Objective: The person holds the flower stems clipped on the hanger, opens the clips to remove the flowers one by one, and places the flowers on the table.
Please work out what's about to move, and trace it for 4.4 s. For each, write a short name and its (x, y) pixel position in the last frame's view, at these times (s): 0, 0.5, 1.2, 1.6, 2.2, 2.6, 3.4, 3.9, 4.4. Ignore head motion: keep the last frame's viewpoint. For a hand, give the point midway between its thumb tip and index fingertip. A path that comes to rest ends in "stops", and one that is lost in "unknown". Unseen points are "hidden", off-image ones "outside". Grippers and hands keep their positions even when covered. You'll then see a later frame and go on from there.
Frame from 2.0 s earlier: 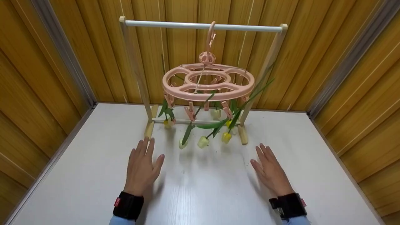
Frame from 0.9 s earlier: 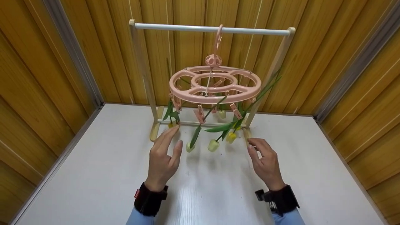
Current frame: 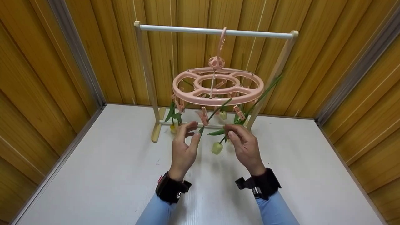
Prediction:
left hand: (202, 130) (207, 128) (209, 128) (209, 130) (206, 129) (206, 128) (204, 131) (205, 137) (202, 139)
right hand: (230, 131) (220, 123) (216, 119) (215, 115) (207, 110) (206, 113) (209, 117) stops

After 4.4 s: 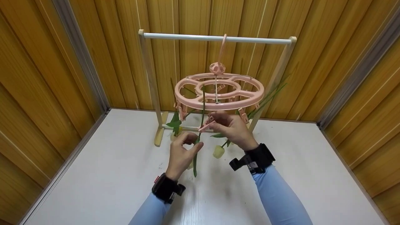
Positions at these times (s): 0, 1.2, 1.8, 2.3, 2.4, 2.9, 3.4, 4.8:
white tulip with green stem: (199, 136) (198, 137) (197, 138) (196, 138) (196, 138) (195, 140) (190, 140) (167, 138)
left hand: (204, 143) (201, 143) (201, 143) (200, 142) (199, 143) (199, 144) (194, 146) (171, 143)
right hand: (211, 123) (211, 126) (213, 126) (213, 126) (212, 126) (212, 127) (214, 127) (212, 145)

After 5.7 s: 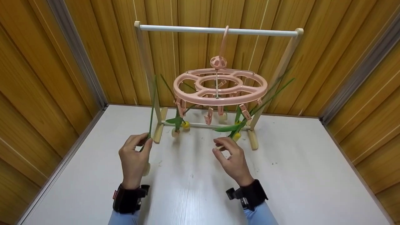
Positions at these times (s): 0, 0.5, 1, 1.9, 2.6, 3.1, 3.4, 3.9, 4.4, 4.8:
white tulip with green stem: (149, 135) (142, 137) (140, 140) (138, 149) (140, 156) (142, 154) (139, 151) (139, 152) (138, 155) (138, 155)
left hand: (153, 139) (146, 140) (141, 143) (140, 149) (141, 158) (142, 158) (141, 154) (142, 156) (139, 151) (142, 146)
right hand: (216, 147) (214, 148) (209, 151) (207, 152) (205, 153) stops

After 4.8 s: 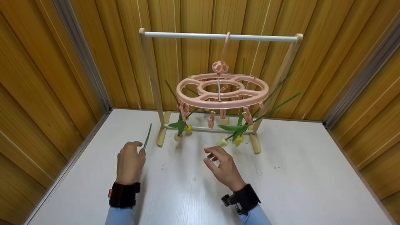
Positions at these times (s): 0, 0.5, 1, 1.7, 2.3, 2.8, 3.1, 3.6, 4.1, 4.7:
white tulip with green stem: (248, 126) (248, 126) (248, 126) (248, 126) (248, 126) (246, 127) (241, 129) (229, 129) (221, 130) (218, 129)
left hand: (145, 149) (164, 143) (188, 145) (215, 146) (228, 143) (233, 141) (233, 141) (231, 139) (227, 139) (222, 139)
right hand: (207, 157) (211, 154) (225, 146) (247, 138) (254, 132) (254, 132) (250, 133) (240, 137) (233, 141) (232, 141)

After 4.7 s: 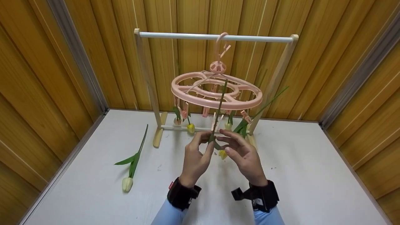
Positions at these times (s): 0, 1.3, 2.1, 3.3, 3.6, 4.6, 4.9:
white tulip with green stem: (214, 130) (205, 127) (203, 128) (201, 129) (201, 129) (199, 131) (197, 132)
left hand: (218, 140) (210, 135) (209, 138) (208, 141) (208, 142) (206, 142) (204, 142)
right hand: (228, 142) (218, 119) (218, 122) stops

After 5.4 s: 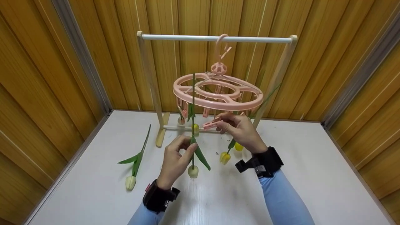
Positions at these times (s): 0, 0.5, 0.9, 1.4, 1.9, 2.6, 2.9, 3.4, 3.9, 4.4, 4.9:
white tulip with green stem: (193, 136) (185, 139) (175, 144) (165, 145) (158, 147) (152, 150) (150, 152) (148, 156) (148, 159) (145, 162) (147, 163)
left hand: (200, 146) (191, 149) (181, 154) (171, 154) (164, 155) (157, 158) (155, 159) (152, 162) (152, 164) (146, 163) (148, 163)
right hand: (219, 123) (222, 125) (226, 124) (228, 130) (228, 141) (226, 149) (226, 150) (225, 150) (223, 152) stops

